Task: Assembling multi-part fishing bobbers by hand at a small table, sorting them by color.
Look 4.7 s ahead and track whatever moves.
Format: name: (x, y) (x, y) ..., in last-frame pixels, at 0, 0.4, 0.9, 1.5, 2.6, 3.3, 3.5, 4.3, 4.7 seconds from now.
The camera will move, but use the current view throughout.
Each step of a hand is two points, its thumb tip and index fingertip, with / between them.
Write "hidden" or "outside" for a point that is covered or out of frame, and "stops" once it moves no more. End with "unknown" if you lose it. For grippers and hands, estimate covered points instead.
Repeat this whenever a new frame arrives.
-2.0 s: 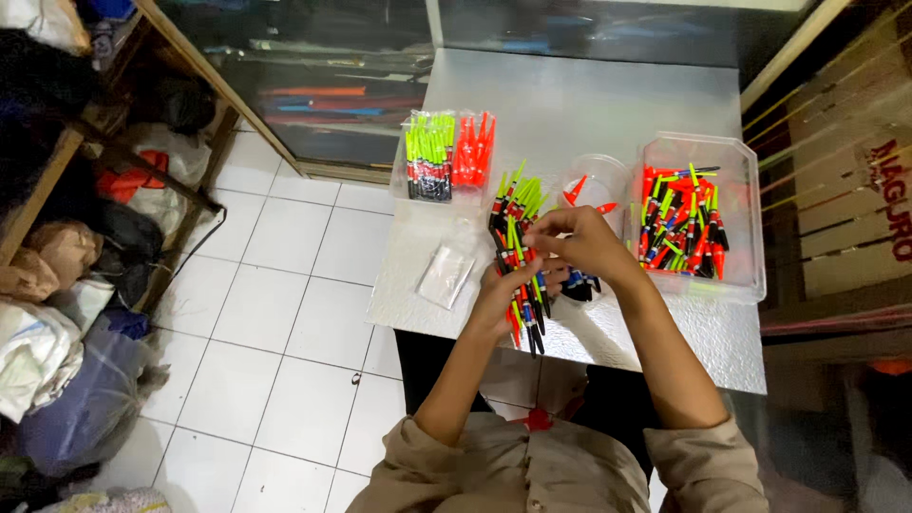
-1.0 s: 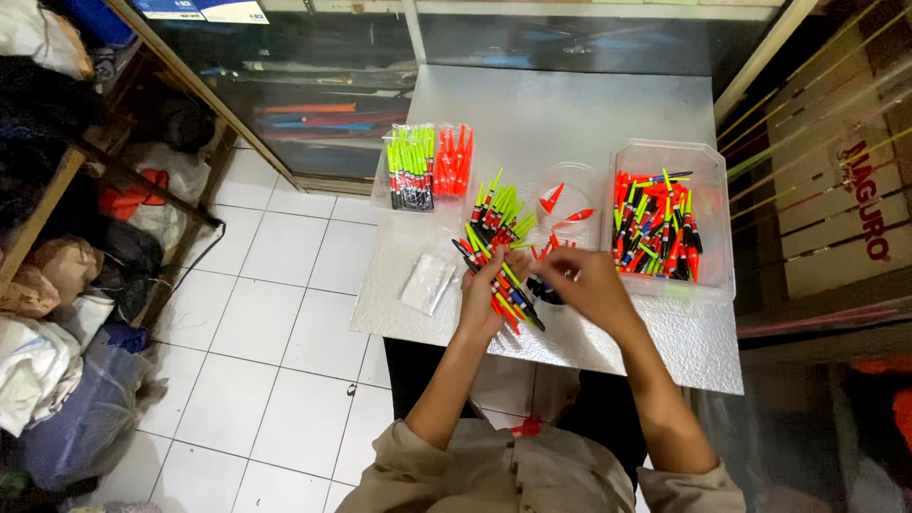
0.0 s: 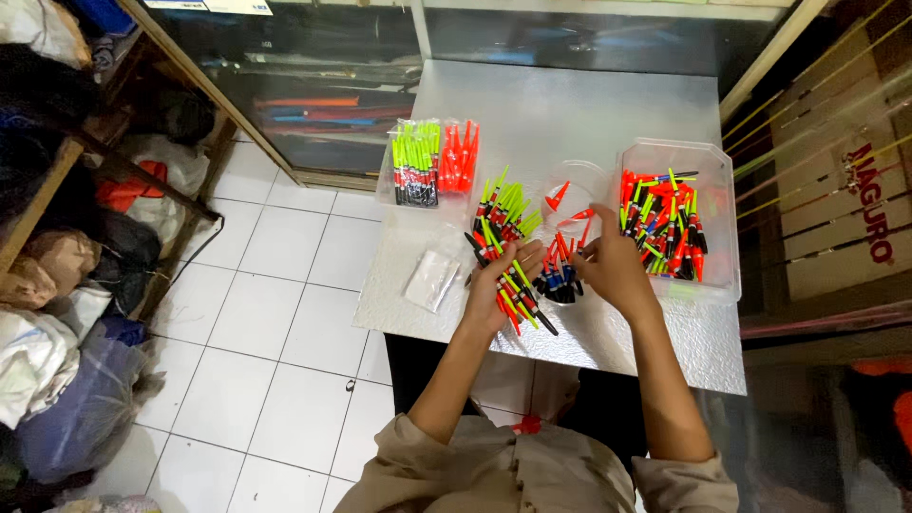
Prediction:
bunch of mixed bobbers: (510, 284) (518, 293) (502, 292) (465, 293) (497, 283) (455, 274) (447, 281) (476, 279) (494, 281)
green-tipped black bobber: hidden (525, 255) (539, 234) (506, 217) hidden hidden hidden hidden hidden
green-tipped black bobber: hidden hidden hidden hidden (517, 244) (545, 222) (553, 216) (528, 226) (528, 226)
left hand: (515, 244)/(524, 243) (538, 260)/(550, 259) (525, 265)/(526, 268) (472, 254)/(475, 260) (512, 247)/(509, 255) (452, 243)/(453, 237) (449, 250)/(453, 248) (475, 250)/(482, 239) (498, 250)/(505, 234)
right hand: (577, 259)/(593, 210) (537, 238)/(532, 231) (552, 203)/(551, 189) (520, 217)/(502, 220) (527, 240)/(533, 218) (542, 266)/(543, 258) (571, 213)/(569, 207) (514, 272)/(511, 267) (525, 290)/(532, 274)

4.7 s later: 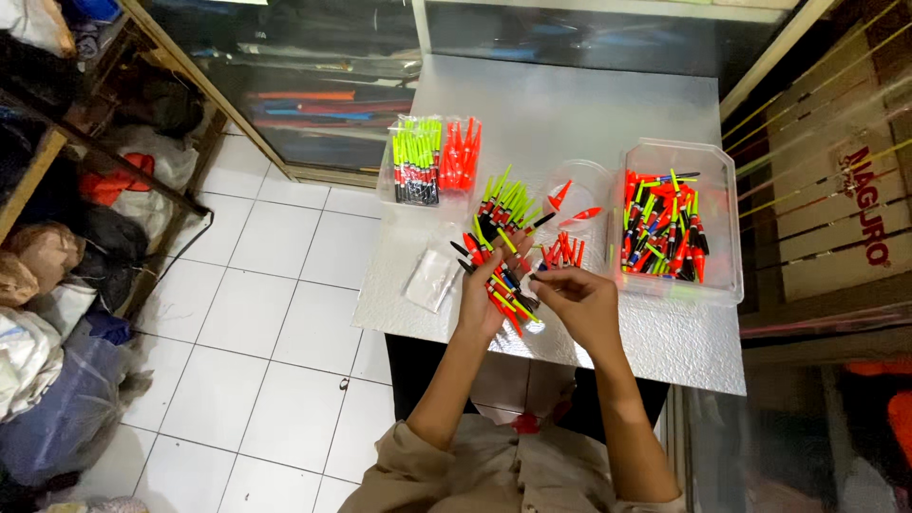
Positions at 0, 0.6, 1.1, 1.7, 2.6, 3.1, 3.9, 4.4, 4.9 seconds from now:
bunch of mixed bobbers: (497, 281) (469, 281) (451, 285) (460, 285) (502, 295) (457, 290) (458, 289) (498, 302) (487, 307)
green-tipped black bobber: (529, 276) (581, 213) (537, 187) (511, 202) hidden hidden hidden hidden hidden
green-tipped black bobber: hidden hidden hidden hidden (525, 262) (533, 202) hidden hidden hidden
green-tipped black bobber: hidden hidden hidden hidden hidden hidden hidden (507, 257) (532, 215)
left hand: (502, 250)/(509, 233) (474, 252)/(478, 245) (453, 258)/(456, 249) (471, 259)/(478, 246) (520, 269)/(524, 268) (468, 265)/(474, 259) (466, 264)/(473, 254) (521, 271)/(509, 285) (507, 277)/(511, 274)
right hand: (529, 290)/(537, 274) (576, 237)/(574, 222) (518, 207)/(535, 157) (515, 211)/(512, 179) (532, 240)/(531, 224) (548, 180)/(553, 161) (523, 196)/(526, 175) (511, 243)/(508, 230) (555, 189)/(559, 183)

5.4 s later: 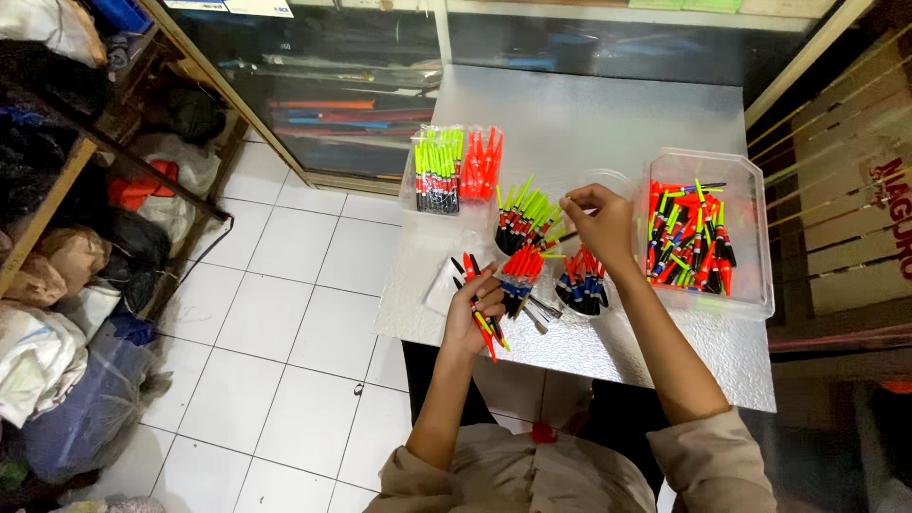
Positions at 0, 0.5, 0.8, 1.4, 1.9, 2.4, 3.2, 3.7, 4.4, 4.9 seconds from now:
bunch of mixed bobbers: (480, 304) (483, 300) (493, 289) (510, 290) (508, 295) (510, 291) (467, 285) (476, 295) (502, 306) (513, 311)
red-tipped bobber with blue band: hidden hidden (503, 285) (544, 297) (615, 272) (586, 268) hidden hidden hidden hidden
green-tipped black bobber: hidden hidden hidden hidden hidden (533, 304) (575, 298) (544, 232) hidden hidden
left hand: (489, 275)/(495, 266) (491, 269)/(499, 260) (494, 257)/(501, 249) (503, 256)/(515, 252) (502, 250)/(515, 256) (503, 250)/(514, 255) (452, 249)/(461, 256) (473, 255)/(484, 261) (510, 266)/(525, 275) (526, 273)/(542, 282)
right hand: (562, 204)/(568, 198) (568, 203)/(570, 192) (523, 307)/(522, 297) (560, 310)/(569, 302) (597, 298)/(617, 285) (583, 291)/(592, 284) (567, 303)/(569, 297) (553, 220)/(545, 219) (506, 259)/(505, 252) (534, 251)/(534, 242)

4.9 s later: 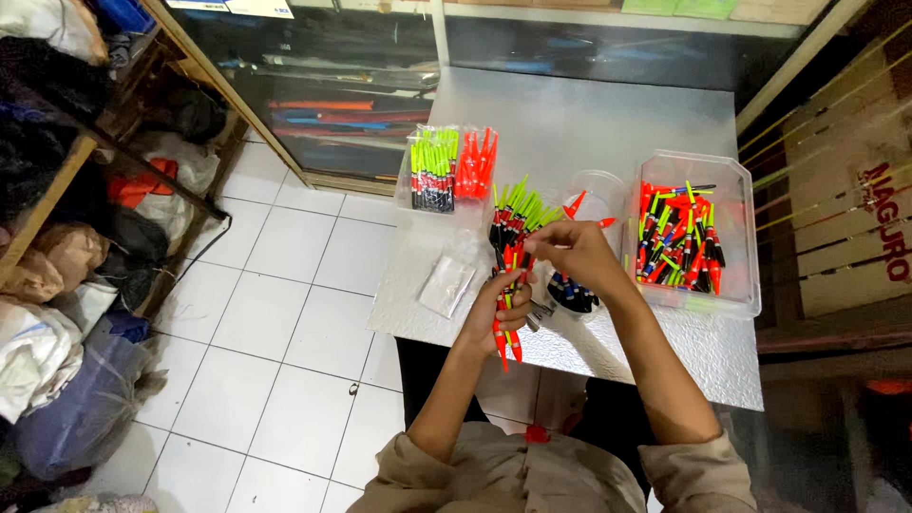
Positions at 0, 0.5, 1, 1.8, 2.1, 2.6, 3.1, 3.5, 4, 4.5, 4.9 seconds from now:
bunch of mixed bobbers: (506, 306) (488, 298) (484, 292) (464, 292) (466, 287) (472, 282) (470, 269) (475, 262) (511, 264) (511, 267) (530, 291)
green-tipped black bobber: (520, 271) (530, 256) (525, 254) (532, 225) hidden hidden hidden hidden hidden hidden hidden
orange bobber: hidden hidden hidden hidden hidden (498, 305) (515, 300) (610, 246) (594, 209) hidden hidden
left hand: (519, 269)/(534, 278) (495, 259)/(506, 272) (491, 252)/(496, 270) (460, 252)/(463, 264) (461, 248)/(466, 261) (465, 242)/(472, 257) (465, 238)/(476, 254) (469, 231)/(478, 244) (512, 228)/(515, 236) (513, 232)/(522, 229) (551, 264)/(554, 276)
right hand: (526, 247)/(527, 239) (561, 257)/(560, 242) (525, 277)/(522, 236) (530, 213)/(537, 196) (528, 215)/(536, 197) (514, 323)/(513, 306) (512, 312)/(520, 293) (607, 258)/(621, 241) (601, 213)/(599, 202) (574, 226)/(564, 209) (548, 248)/(540, 233)

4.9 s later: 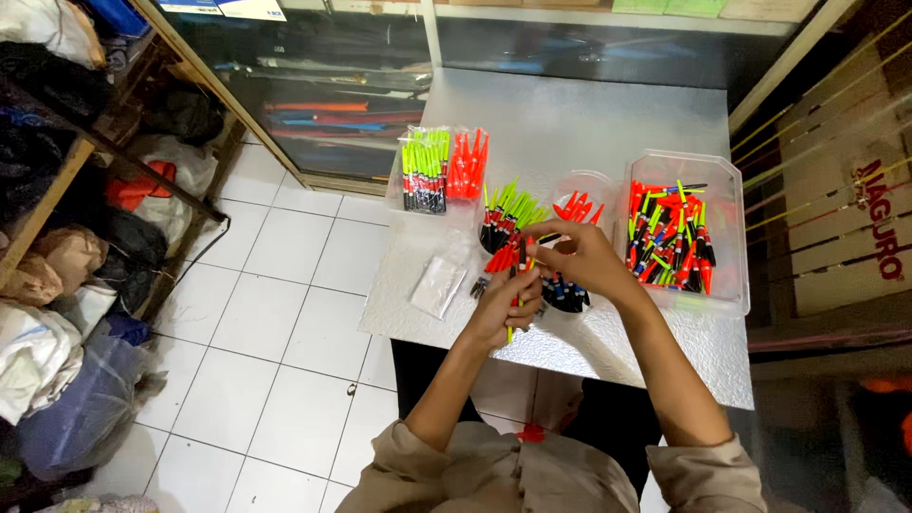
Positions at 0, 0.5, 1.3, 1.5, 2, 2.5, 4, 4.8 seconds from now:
bunch of mixed bobbers: (517, 292) (513, 302) (486, 281) (465, 285) (459, 284) (481, 290) (517, 309) (473, 295)
green-tipped black bobber: (529, 262) (540, 269) (539, 244) (536, 218) (509, 218) hidden hidden hidden
orange bobber: hidden hidden (479, 254) (456, 256) (451, 256) (483, 258) hidden hidden
green-tipped black bobber: hidden hidden (492, 277) (473, 278) (465, 278) (493, 286) (528, 295) (532, 232)
left hand: (537, 266)/(540, 277) (537, 268)/(543, 285) (489, 253)/(502, 273) (468, 254)/(484, 272) (461, 255)/(477, 275) (496, 265)/(503, 288) (535, 268)/(547, 282) (468, 251)/(488, 255)
right hand: (535, 249)/(528, 234) (544, 245)/(543, 235) (540, 279)/(553, 205) (535, 234)/(543, 171) (508, 221)/(510, 197) (493, 242)/(488, 227) (543, 272)/(537, 265) (542, 219)/(545, 214)

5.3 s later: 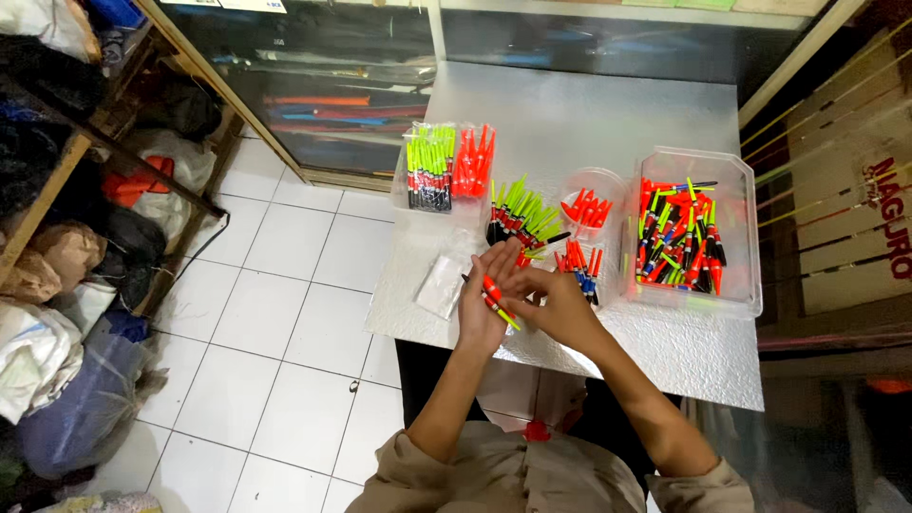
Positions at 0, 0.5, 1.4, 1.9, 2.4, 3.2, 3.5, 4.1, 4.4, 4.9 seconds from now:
orange bobber: (493, 291) (546, 246) hidden hidden hidden hidden hidden hidden hidden hidden
green-tipped black bobber: (494, 305) (508, 298) (492, 290) (544, 224) hidden hidden hidden hidden hidden hidden
handful of green, orange and black bobbers: hidden hidden hidden hidden hidden (669, 207) (669, 207) (683, 219) (692, 218) (714, 199)
left hand: (473, 254)/(501, 243) (482, 248)/(513, 229) (461, 257)/(492, 248) (449, 273)/(458, 263) (442, 294)/(447, 284) (708, 225)/(671, 172) (709, 238)/(663, 189) (705, 260)/(676, 204) (699, 259)/(679, 218) (716, 234)/(692, 201)
right hand: (505, 305)/(502, 285) (566, 262)/(561, 248) (525, 309)/(520, 298) (561, 218)/(559, 211) (633, 241)/(641, 224) (764, 388)/(766, 379) (780, 380)/(784, 372) (781, 362)/(789, 352) (759, 286)/(763, 274) (740, 268)/(739, 261)

